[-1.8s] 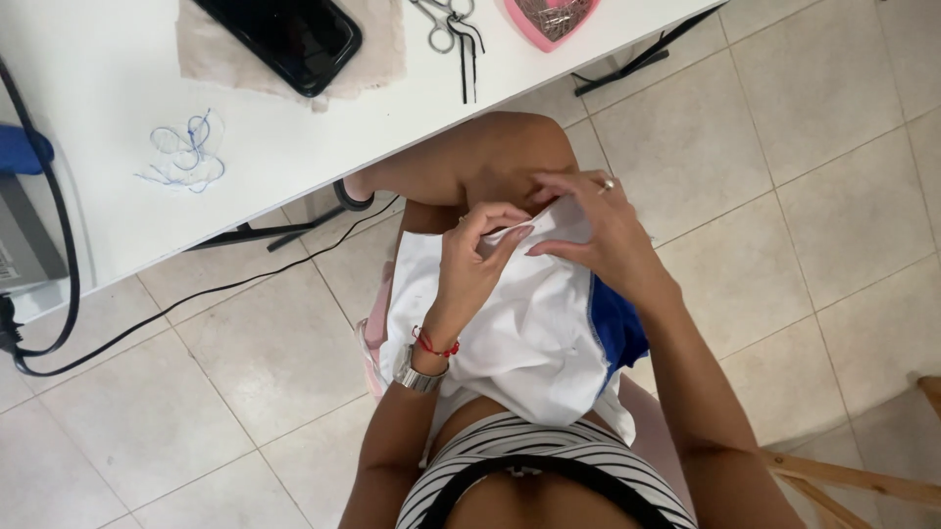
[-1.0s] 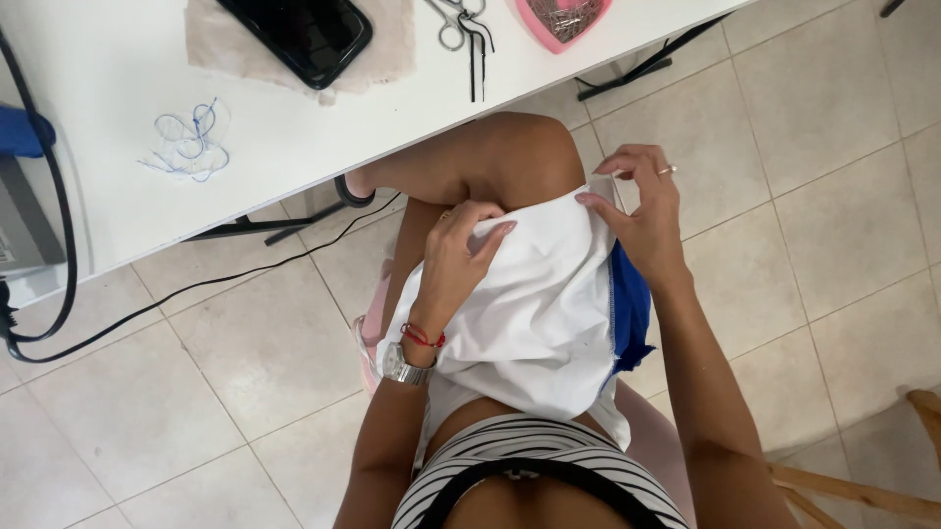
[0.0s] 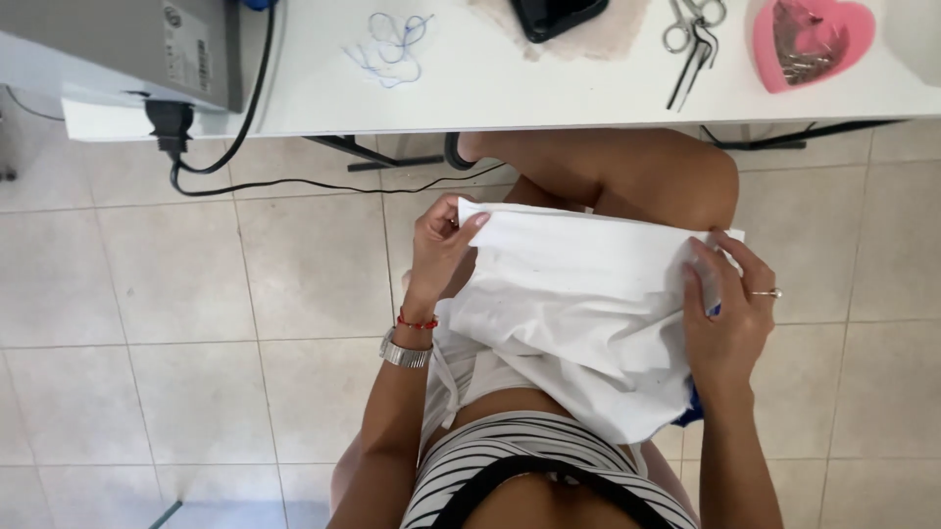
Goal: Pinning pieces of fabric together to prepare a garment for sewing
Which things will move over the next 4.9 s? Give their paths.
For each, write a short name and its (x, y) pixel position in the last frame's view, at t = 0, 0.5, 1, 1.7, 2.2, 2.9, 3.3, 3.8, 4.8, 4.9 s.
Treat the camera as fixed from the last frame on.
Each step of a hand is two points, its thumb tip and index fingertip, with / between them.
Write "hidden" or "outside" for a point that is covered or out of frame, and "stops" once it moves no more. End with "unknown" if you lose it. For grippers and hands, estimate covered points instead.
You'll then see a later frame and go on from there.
white and blue garment: (581, 309) (603, 322) (602, 322) (596, 318) (575, 319) (613, 323) (589, 326) (602, 317) stops
left hand: (487, 216)/(479, 206) (482, 249)/(488, 246) (485, 252)/(501, 243) (497, 247)/(504, 240) (455, 239)/(464, 229) (487, 260)/(495, 254) (483, 258)/(492, 253) (476, 254)/(484, 249) stops
right hand: (694, 265)/(698, 244) (494, 255)/(503, 243) (504, 266)/(512, 261) (601, 236)/(618, 206) (665, 262)/(755, 227) (509, 258)/(501, 254) (569, 213)/(566, 211) (800, 65)/(829, 37) (827, 28)/(825, 23) (832, 25)/(828, 23)

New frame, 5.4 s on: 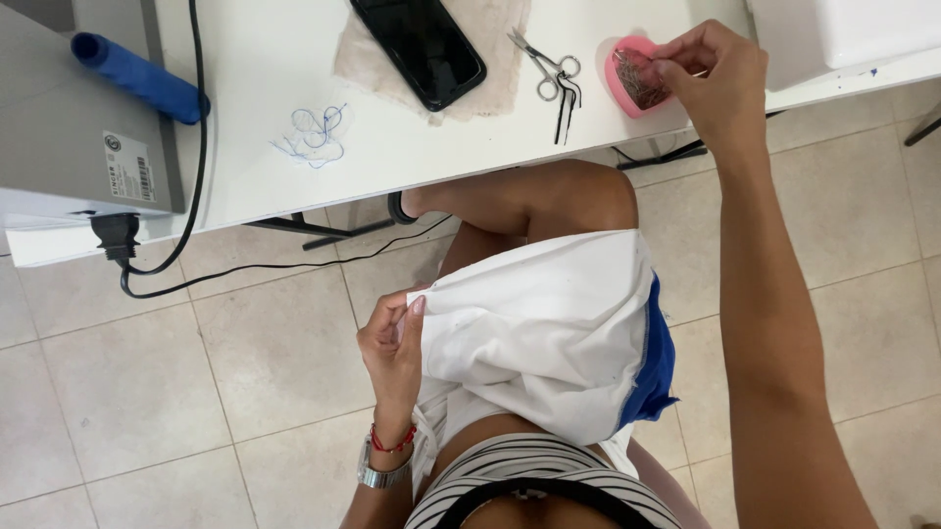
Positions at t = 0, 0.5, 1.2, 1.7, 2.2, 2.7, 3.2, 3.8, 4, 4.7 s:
white and blue garment: (541, 334) (541, 335) (563, 326) (566, 324) (569, 325) (570, 325) (572, 325) (570, 323) (570, 323) (562, 328)
metal sewing pin: (647, 62) (643, 68) (441, 325) (442, 327) (452, 334) (442, 336) (442, 340) (446, 334) (446, 335) hidden
left hand: (420, 303)/(426, 293) (419, 302)/(423, 292) (429, 308)/(423, 300) (446, 317)/(441, 307) (460, 332)/(458, 322) (441, 322)/(435, 315) (440, 329)/(441, 336) (446, 318)/(440, 313) (439, 316)/(433, 308) (410, 297)/(390, 296)
right hand: (658, 66)/(657, 59) (645, 71)/(652, 53) (448, 326)/(451, 317) (444, 337)/(450, 342) (446, 335)/(450, 341) (440, 343)/(449, 338) (443, 346)/(452, 343) (445, 344)/(451, 343) (447, 344)/(460, 338) (467, 327)/(484, 321)

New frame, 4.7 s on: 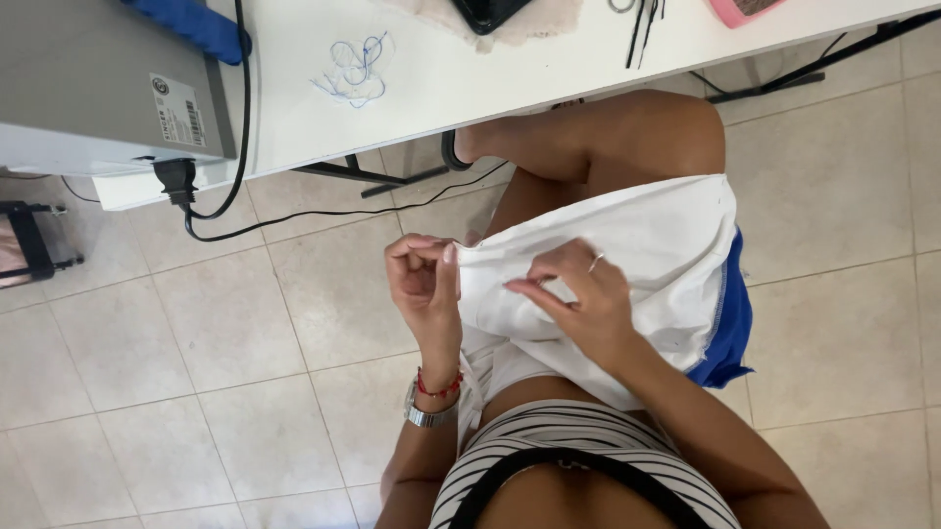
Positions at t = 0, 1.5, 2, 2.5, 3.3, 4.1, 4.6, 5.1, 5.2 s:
white and blue garment: (617, 287) (599, 287) (594, 294) (589, 296) (592, 296) (581, 302) (623, 278) stops
metal sewing pin: hidden hidden hidden outside outside (576, 263) (502, 282) stops
left hand: (452, 245)/(431, 243) (489, 242)/(486, 245) (490, 247)/(487, 248) (485, 249)/(485, 254) (487, 253)/(487, 258) (486, 257)/(485, 252) (493, 264)/(493, 262) stops
right hand: (511, 280)/(529, 274) outside (760, 4)/outside outside outside (590, 233)/(600, 232) (505, 289)/(511, 296) stops

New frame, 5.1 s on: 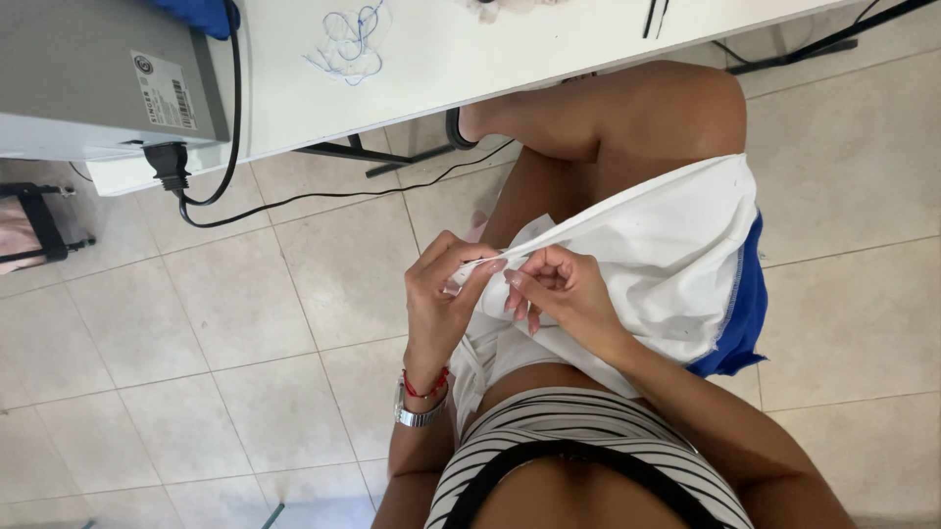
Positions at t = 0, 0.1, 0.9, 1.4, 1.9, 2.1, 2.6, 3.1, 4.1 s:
white and blue garment: (638, 267) (640, 269) (638, 271) (641, 272) (644, 274) (643, 274) (640, 269) (614, 290) (609, 286)
metal sewing pin: (504, 270) (509, 272) (506, 285) (513, 284) (510, 295) (510, 296) hidden hidden hidden
left hand: (502, 263)/(501, 259) (498, 258)/(496, 255) (501, 266)/(497, 262) (511, 262)/(505, 258) (511, 266)/(506, 264) (511, 265)/(506, 264) (503, 259)/(500, 252) (480, 238)/(478, 219) (545, 236)/(545, 222)
right hand: (510, 283)/(513, 290) (512, 284)/(516, 290) (514, 287)/(515, 282) (516, 286)/(519, 285) (518, 301)/(525, 292) (515, 301)/(522, 292) (514, 300)/(522, 291) (535, 232)/(544, 224) (578, 217)/(581, 201)

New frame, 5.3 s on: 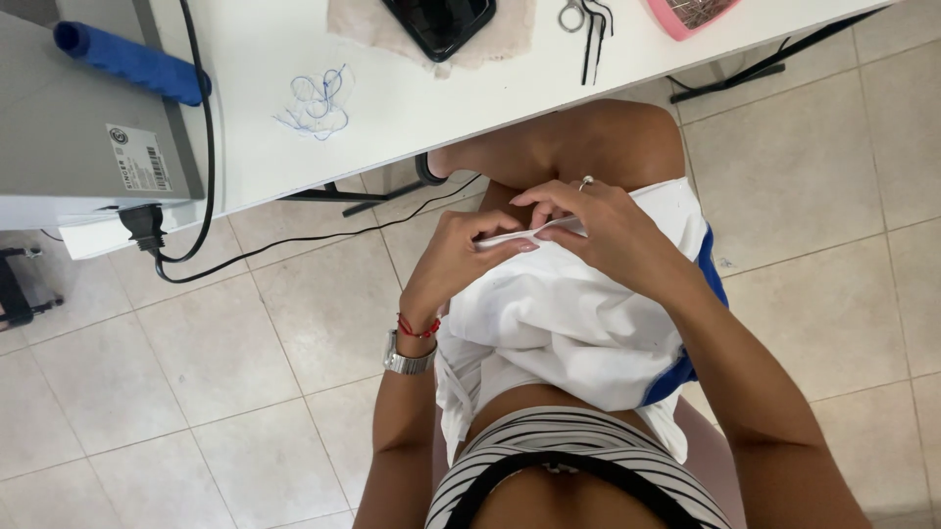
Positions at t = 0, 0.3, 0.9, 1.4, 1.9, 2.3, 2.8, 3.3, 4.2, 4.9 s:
white and blue garment: (566, 309) (566, 303) (586, 297) (590, 300) (593, 301) (592, 304) (594, 302) (589, 301) (625, 285) (630, 288)
metal sewing pin: hidden hidden hidden hidden hidden outside outside (636, 126) (529, 269) (524, 269)
left hand: (538, 246)/(530, 237) (531, 244)/(530, 238) (522, 252)/(518, 259) (522, 256)/(519, 264) (524, 260)/(522, 266) (524, 262)/(521, 266) (521, 261)/(519, 265) (520, 264)/(518, 259) (527, 258)/(528, 250) (523, 256)/(516, 246)
right hand: (540, 237)/(520, 209) (537, 235)/(516, 211) (692, 10)/outside outside outside outside outside (645, 113)/(651, 101) (535, 279)/(559, 258) (526, 276)/(562, 271)

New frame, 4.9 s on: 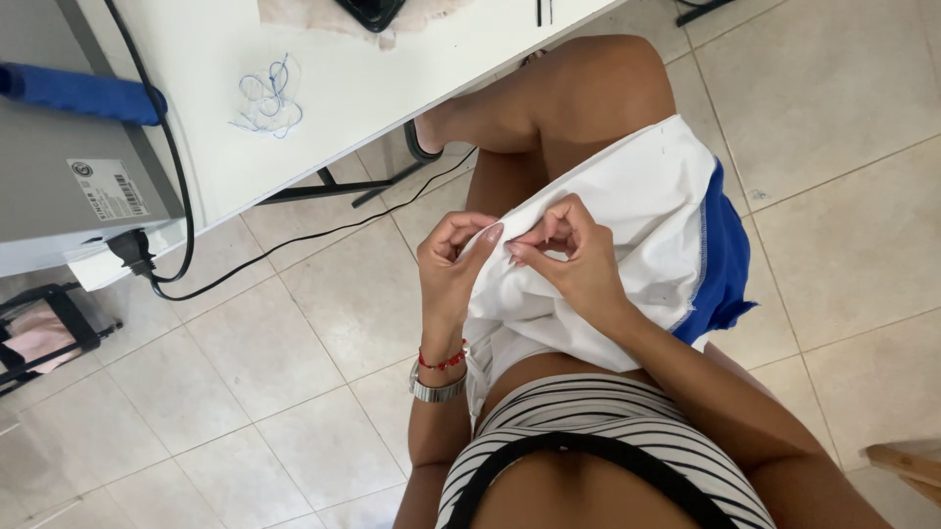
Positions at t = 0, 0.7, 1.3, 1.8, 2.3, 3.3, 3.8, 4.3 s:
white and blue garment: (620, 247) (604, 253) (592, 262) (596, 263) (600, 266) (591, 259) stops
metal sewing pin: hidden hidden hidden hidden hidden hidden outside (583, 122)
left hand: (502, 230)/(495, 219) (497, 230)/(485, 204) (551, 221)/(545, 191) (537, 188)/(555, 183) (549, 184)/(549, 186) (543, 184)/(544, 192) (548, 190)/(546, 194) (553, 189)/(546, 184)
right hand: (510, 249)/(547, 238) (528, 241)/(548, 217) (561, 203)/(562, 192) (569, 182)/(572, 173) (586, 112)/(585, 102) outside outside (594, 113)/(600, 78)

